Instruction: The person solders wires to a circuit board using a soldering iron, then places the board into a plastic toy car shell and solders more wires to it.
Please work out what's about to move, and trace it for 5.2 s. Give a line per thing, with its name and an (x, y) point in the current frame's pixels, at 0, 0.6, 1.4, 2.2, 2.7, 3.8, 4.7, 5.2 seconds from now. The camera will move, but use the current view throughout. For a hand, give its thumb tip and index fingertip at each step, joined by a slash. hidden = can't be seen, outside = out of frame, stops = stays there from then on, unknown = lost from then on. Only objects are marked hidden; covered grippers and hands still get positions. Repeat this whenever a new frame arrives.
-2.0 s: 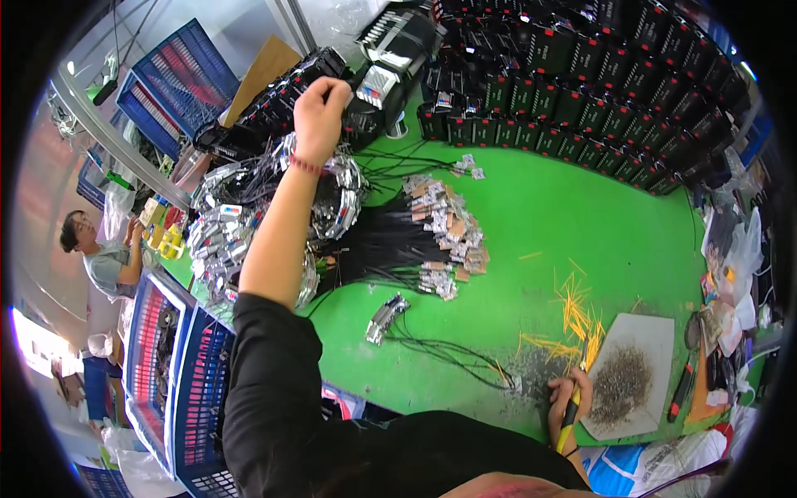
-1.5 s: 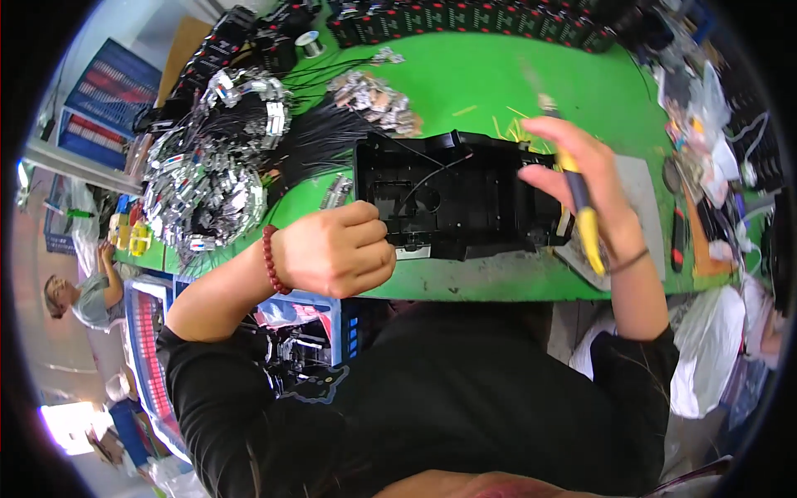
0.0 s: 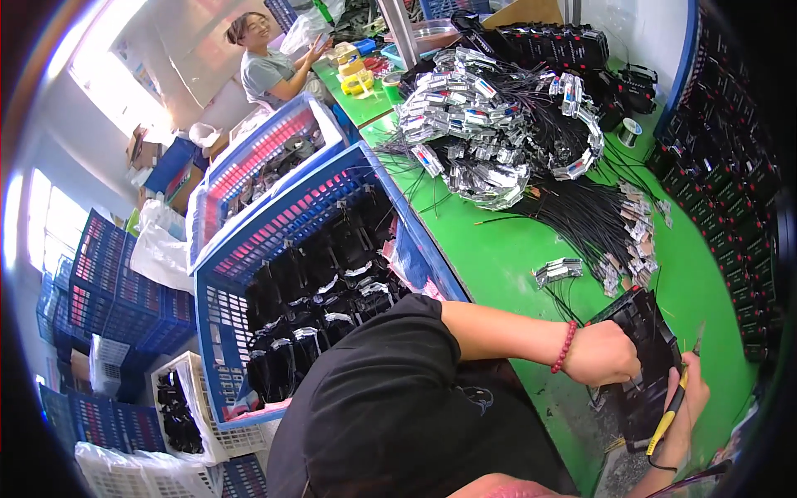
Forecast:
black plastic toy car shell: (641, 361) (650, 341) (649, 348) (637, 345) stops
yellow and black soldering iron: (676, 398) (681, 381) (667, 397) (610, 433) (611, 441) (612, 439) stops
left hand: (622, 382)/(618, 374) (621, 378)/(616, 370) (614, 392)/(610, 386) (604, 398)/(608, 394) stops
right hand: (680, 371)/(687, 357) (687, 356)/(694, 347) (678, 370)/(683, 363) (608, 407)/(627, 401) (613, 415)/(631, 412) (611, 413)/(630, 408) (607, 415)/(627, 410) (615, 407)/(630, 401)

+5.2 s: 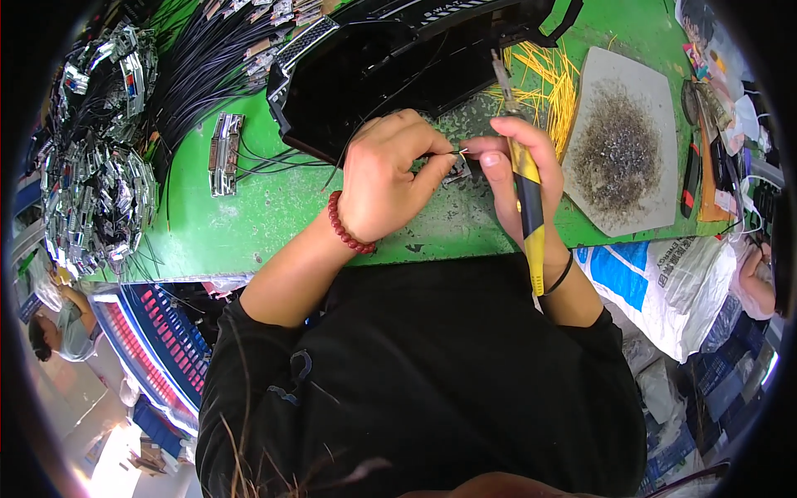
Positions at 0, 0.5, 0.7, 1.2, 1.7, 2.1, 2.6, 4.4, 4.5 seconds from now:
yellow and black soldering iron: (526, 187) (517, 186) (532, 193) (494, 174) (489, 183) (486, 177) (496, 184) (679, 236) (679, 239)
right hand: (484, 153)/(495, 122) (475, 154)/(490, 125) (489, 157)/(502, 131) (469, 180)/(462, 142) (469, 168)/(472, 140) (469, 165)/(463, 135) (471, 171)/(475, 134) (669, 198)/(672, 199) (668, 199)/(671, 200)

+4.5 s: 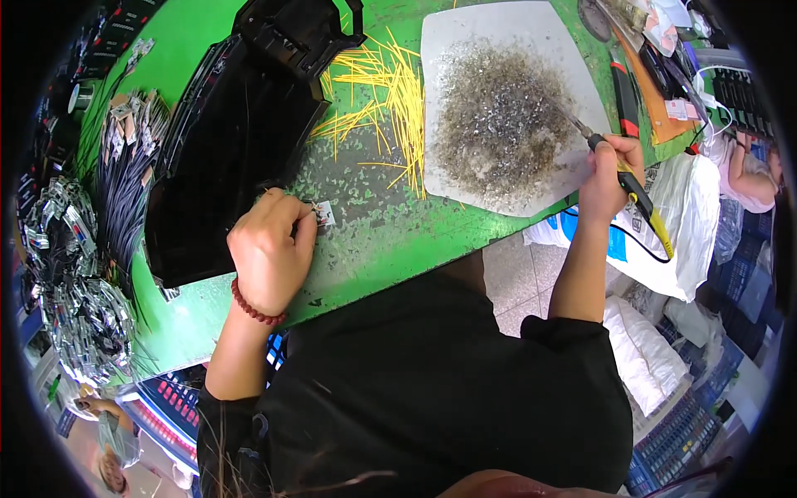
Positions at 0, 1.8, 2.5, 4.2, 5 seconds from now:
yellow and black soldering iron: (628, 181) (610, 191) (597, 213) (445, 233) (442, 232)
left hand: (302, 215)/(300, 219) (304, 213)/(301, 220) (306, 213)/(301, 220) (314, 205)/(309, 212) (316, 206)/(309, 214)
right hand: (598, 140)/(603, 140) (587, 160)/(591, 158) (567, 181)/(573, 176) (403, 227)/(415, 207) (400, 228)/(413, 208)

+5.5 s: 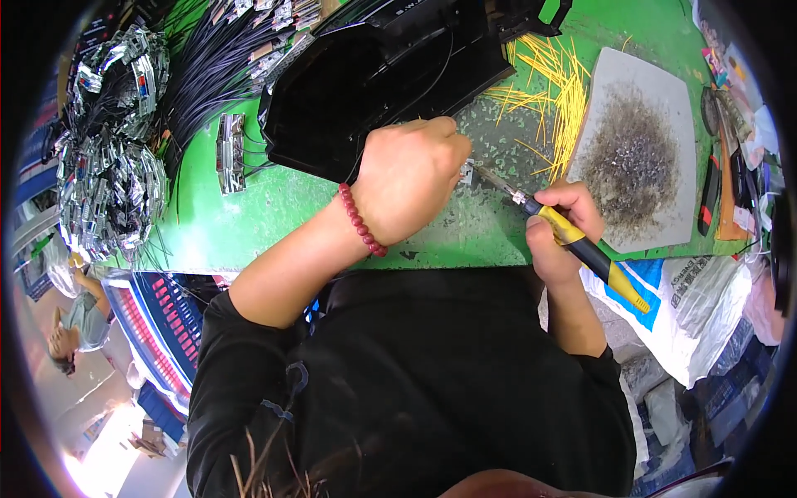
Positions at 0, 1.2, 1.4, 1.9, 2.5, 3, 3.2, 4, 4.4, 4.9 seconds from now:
yellow and black soldering iron: (565, 232) (565, 226) (560, 229) (611, 253) (671, 284) (678, 268) (679, 264) (678, 275) (575, 246) (569, 234)
right hand: (528, 218)/(540, 202) (529, 208)/(541, 197) (521, 209)/(536, 196) (592, 226)/(599, 218) (663, 250)/(669, 250) (668, 233)/(673, 232) (669, 229)/(674, 229) (668, 239)/(673, 238) (541, 226)/(556, 211) (534, 214)/(547, 201)

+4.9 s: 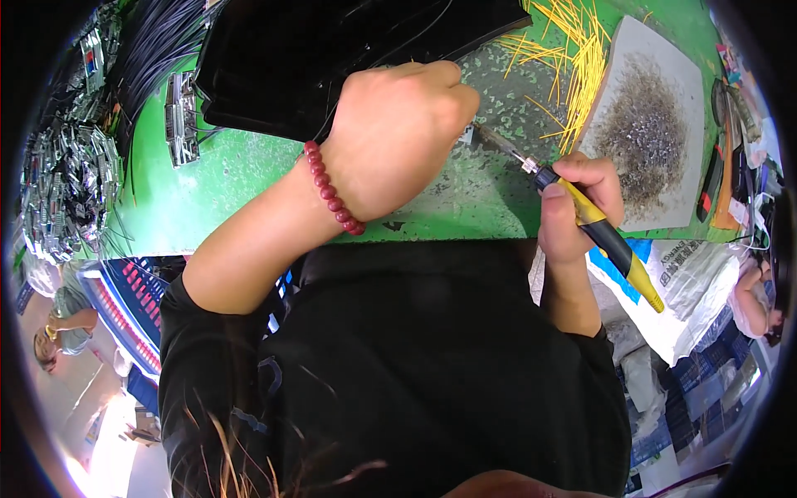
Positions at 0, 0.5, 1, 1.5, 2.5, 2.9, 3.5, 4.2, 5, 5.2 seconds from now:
yellow and black soldering iron: (582, 210) (588, 207) (589, 210) (583, 208) (586, 211) (584, 217) (583, 217) (581, 216) (575, 214) (542, 201)
right hand: (543, 184)/(557, 169) (559, 181)/(567, 168) (561, 185)/(570, 169) (546, 179)/(560, 166) (556, 186)/(568, 168) (550, 190)/(564, 173) (546, 185)/(559, 172) (544, 181)/(558, 171) (539, 166)/(549, 143) (492, 156)/(517, 134)

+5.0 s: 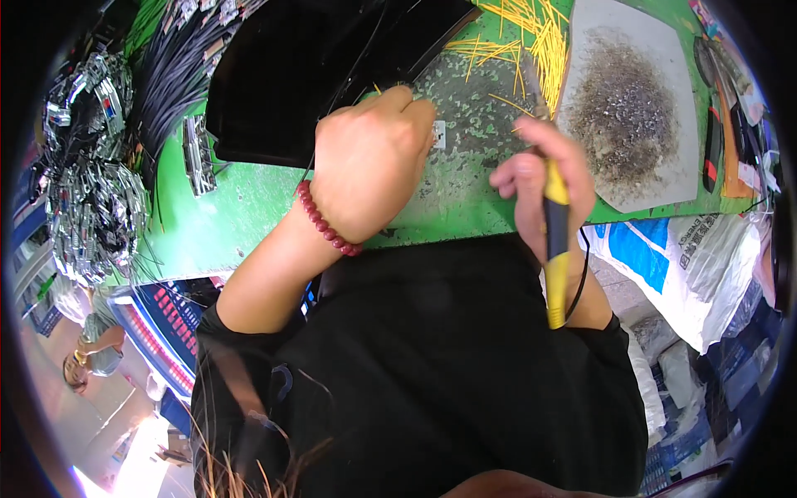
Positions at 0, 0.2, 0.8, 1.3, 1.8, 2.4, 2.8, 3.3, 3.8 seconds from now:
yellow and black soldering iron: (554, 199) (518, 192) (496, 181) (511, 174) (518, 188) (518, 185) (521, 176) (565, 195) (573, 190)
small white circuit board: (437, 134) (441, 130) (441, 128) (454, 123) (467, 130) (469, 130) (469, 130) (469, 130) hidden
thin black wire: (354, 68) (354, 68) (354, 68) (354, 68) (354, 68) (455, 109) (412, 91) (413, 96) (427, 89)
left hand: (424, 130)/(418, 131) (422, 126)/(421, 123) (415, 129)/(420, 119) (427, 146)/(435, 124) (436, 148)/(440, 136) (429, 120)/(467, 99) (456, 164)/(464, 153) (473, 163)/(467, 158) (482, 168)/(472, 170)
right hand: (510, 158)/(516, 134) (465, 157)/(480, 131) (444, 150)/(464, 119) (465, 133)/(481, 109) (488, 156)/(490, 140) (491, 152)/(492, 140) (492, 139)/(495, 127) (496, 169)/(539, 122) (498, 184)/(536, 129)

